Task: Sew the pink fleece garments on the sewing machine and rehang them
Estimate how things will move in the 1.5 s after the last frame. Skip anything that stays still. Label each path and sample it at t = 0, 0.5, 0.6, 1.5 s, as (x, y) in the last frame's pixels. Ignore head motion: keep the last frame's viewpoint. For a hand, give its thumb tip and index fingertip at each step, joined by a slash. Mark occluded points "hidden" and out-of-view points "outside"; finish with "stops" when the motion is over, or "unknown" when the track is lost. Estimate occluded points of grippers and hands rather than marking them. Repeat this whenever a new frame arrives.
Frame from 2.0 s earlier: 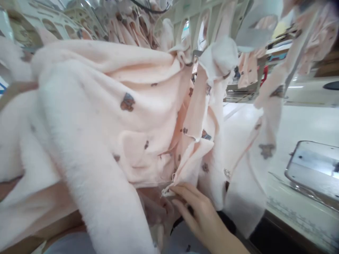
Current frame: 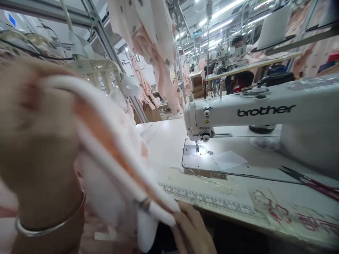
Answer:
pink fleece garment with bear print: (114, 166) (151, 163) (155, 159) (157, 157)
right hand: (180, 227)/(170, 216) (209, 171)/(211, 179) (205, 170)/(205, 175) (212, 174)/(212, 176)

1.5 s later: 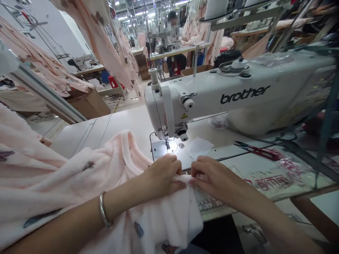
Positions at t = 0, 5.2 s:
pink fleece garment with bear print: (117, 190) (111, 173)
left hand: (183, 184)/(179, 176) (153, 139)/(152, 141)
right hand: (195, 177)/(197, 181) (175, 170)/(164, 163)

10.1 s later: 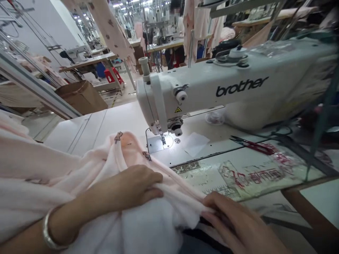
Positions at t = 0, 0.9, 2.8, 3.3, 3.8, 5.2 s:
pink fleece garment with bear print: (117, 194) (116, 180) (111, 179) (110, 179) (110, 171) (100, 175)
left hand: (161, 193)/(154, 196) (172, 170)/(169, 172) unknown

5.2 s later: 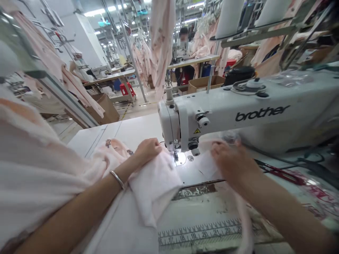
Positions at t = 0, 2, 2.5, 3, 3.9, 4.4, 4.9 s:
pink fleece garment with bear print: hidden hidden hidden hidden outside (113, 228) (129, 197)

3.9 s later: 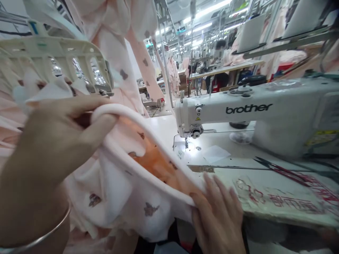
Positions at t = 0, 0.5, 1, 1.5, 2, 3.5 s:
pink fleece garment with bear print: (127, 176) (140, 167) (150, 155) (152, 157) (156, 152) (151, 153)
right hand: (199, 212)/(193, 201) (206, 175)/(203, 178) (212, 194)/(206, 190) (211, 180)/(210, 180) (205, 169)/(207, 169) (191, 144)/(196, 143)

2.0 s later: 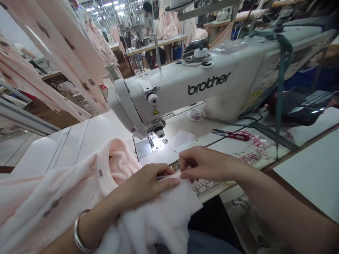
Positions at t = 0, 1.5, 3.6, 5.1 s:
pink fleece garment with bear print: (106, 194) (102, 188) (95, 187) (44, 221)
left hand: (179, 181)/(175, 183) (146, 150)/(140, 152) (146, 144)/(143, 145) (125, 152)/(128, 157)
right hand: (183, 176)/(185, 174) (155, 143)/(161, 141) (163, 160)/(157, 168) (141, 182)/(127, 173)

